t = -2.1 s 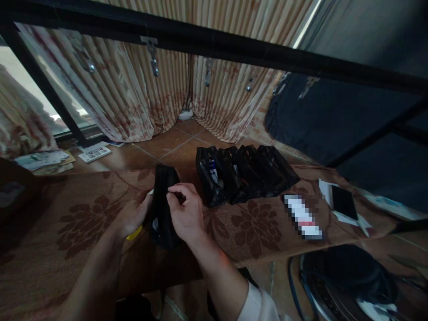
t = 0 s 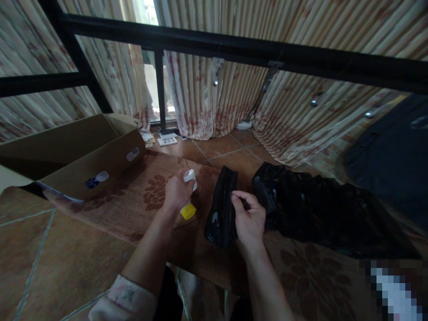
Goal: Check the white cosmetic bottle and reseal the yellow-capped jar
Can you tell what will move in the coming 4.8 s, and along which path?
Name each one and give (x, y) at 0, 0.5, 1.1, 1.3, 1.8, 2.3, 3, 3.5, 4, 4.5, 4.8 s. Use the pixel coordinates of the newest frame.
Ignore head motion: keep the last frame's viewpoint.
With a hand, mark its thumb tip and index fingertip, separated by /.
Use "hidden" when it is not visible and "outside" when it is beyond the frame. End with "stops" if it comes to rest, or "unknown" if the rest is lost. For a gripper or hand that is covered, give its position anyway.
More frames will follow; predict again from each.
white cosmetic bottle with gold cap: (191, 181) (195, 182) (200, 185) (199, 181) (198, 180) (213, 180) (221, 181) stops
left hand: (192, 180)/(190, 171) (196, 183)/(196, 178) (206, 183)/(200, 175) (202, 176)/(196, 170) (195, 168)/(192, 173) (204, 180)/(206, 167) (206, 176)/(213, 168) (209, 181)/(216, 172) (207, 181)/(216, 174) (205, 182)/(213, 175) (205, 181)/(212, 173)
right hand: (235, 196)/(232, 194) (235, 196)/(231, 193) (235, 196)/(230, 193) (235, 196)/(231, 193) (232, 195)/(231, 193) (228, 196)/(233, 188) (237, 192)/(237, 187) (241, 192)/(240, 186) (243, 191)/(243, 187) stops

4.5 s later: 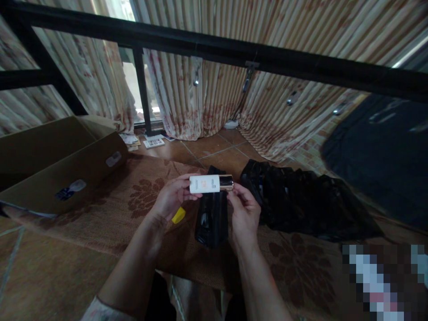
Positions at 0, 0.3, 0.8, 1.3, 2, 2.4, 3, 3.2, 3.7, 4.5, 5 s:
white cosmetic bottle with gold cap: (211, 184) (209, 184) (208, 184) (211, 185) (210, 190) (211, 193) (199, 183) (193, 184) stops
left hand: (192, 184)/(200, 176) (191, 183)/(199, 174) (190, 182)/(198, 173) (192, 186)/(200, 178) (197, 195)/(204, 184) (205, 208)/(211, 188) (204, 200)/(203, 191) (200, 198)/(197, 192) (196, 197)/(194, 192) (191, 197)/(192, 191) (191, 197)/(193, 191)

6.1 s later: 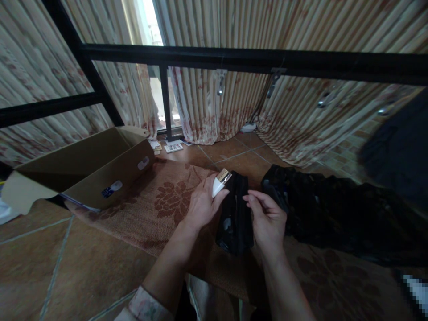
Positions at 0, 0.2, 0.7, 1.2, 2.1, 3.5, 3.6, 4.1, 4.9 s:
white cosmetic bottle with gold cap: (219, 184) (222, 186) (225, 193) (225, 193) (228, 193) (234, 190) stops
left hand: (225, 191)/(220, 176) (227, 193)/(224, 177) (226, 200)/(230, 182) (220, 202)/(229, 181) (219, 197)/(232, 184) (227, 195)/(224, 171) (228, 195)/(225, 173) (226, 195)/(226, 176) (226, 195)/(227, 177)

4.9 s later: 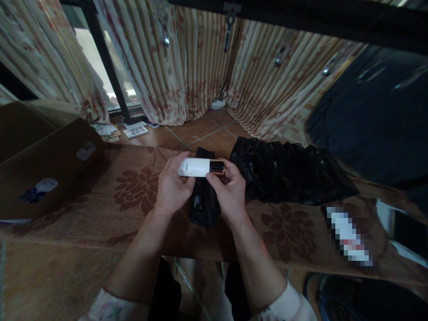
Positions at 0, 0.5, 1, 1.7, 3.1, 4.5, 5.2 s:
white cosmetic bottle with gold cap: (201, 168) (201, 168) (203, 168) (207, 168) (213, 190) (205, 190) (205, 190)
yellow jar lid: hidden hidden hidden hidden hidden (170, 201) (180, 184)
left hand: (193, 174)/(191, 154) (193, 174)/(192, 154) (195, 176)/(194, 155) (202, 179)/(196, 156) (192, 180)/(194, 157) (175, 200)/(178, 180) unknown
right hand: (208, 173)/(216, 160) (209, 174)/(216, 160) (209, 172)/(217, 161) (222, 166)/(219, 160) (216, 181)/(215, 178) (225, 169)/(221, 169) (224, 170)/(220, 169)

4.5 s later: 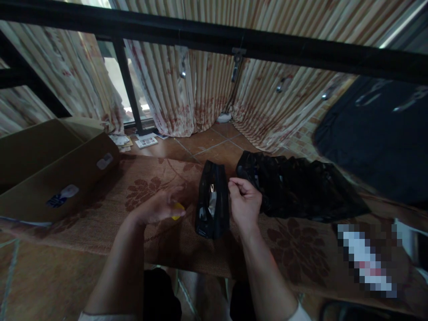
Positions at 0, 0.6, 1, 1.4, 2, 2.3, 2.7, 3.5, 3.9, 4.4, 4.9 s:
yellow jar lid: (178, 211) (188, 194) (196, 181) (195, 177) (191, 179) (190, 181) (196, 183) (216, 184) (214, 187) (214, 186) (206, 187)
small pale translucent jar: hidden hidden (194, 191) (195, 188) (190, 187) (189, 190) (189, 191) (205, 187) (203, 186) (202, 184) (199, 188)
right hand: (231, 182)/(228, 182) (230, 182)/(227, 181) (224, 183)/(223, 180) (218, 187)/(218, 180) (217, 187)/(217, 182) (218, 186)/(217, 183) (216, 188)/(216, 183) (215, 188)/(211, 182) (212, 190)/(209, 184) (211, 190)/(210, 183) (204, 198)/(210, 174)

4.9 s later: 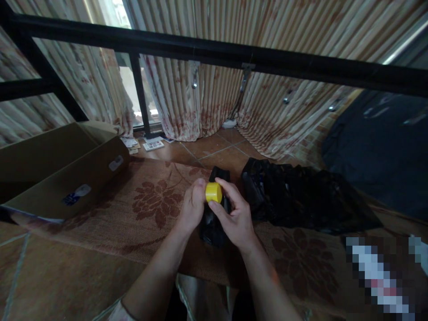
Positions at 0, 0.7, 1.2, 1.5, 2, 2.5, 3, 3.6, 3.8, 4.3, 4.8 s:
yellow jar lid: (213, 193) (211, 195) (209, 195) (214, 194) (223, 191) (231, 191) (230, 191) (230, 201) (233, 199) (225, 206) (221, 210)
small pale translucent jar: (206, 193) (202, 197) (200, 196) (200, 194) (199, 191) (197, 195) (198, 193) (200, 188) (202, 189) (203, 189) (204, 193)
left hand: (204, 180)/(210, 194) (204, 179)/(208, 196) (201, 179)/(205, 196) (205, 182)/(207, 195) (195, 177)/(204, 193) (196, 176)/(209, 194) (195, 176)/(207, 193) (191, 172)/(203, 187) (194, 172)/(205, 189) (196, 173)/(204, 189) (200, 175)/(204, 193)
right hand: (211, 203)/(217, 179) (211, 204)/(209, 188) (210, 201)/(218, 179) (211, 199)/(212, 189) (222, 201)/(226, 180) (236, 195)/(233, 177) (235, 196)/(232, 179) (235, 195)/(229, 191) (240, 191)/(229, 190) (211, 201)/(206, 192) (211, 202)/(206, 204)

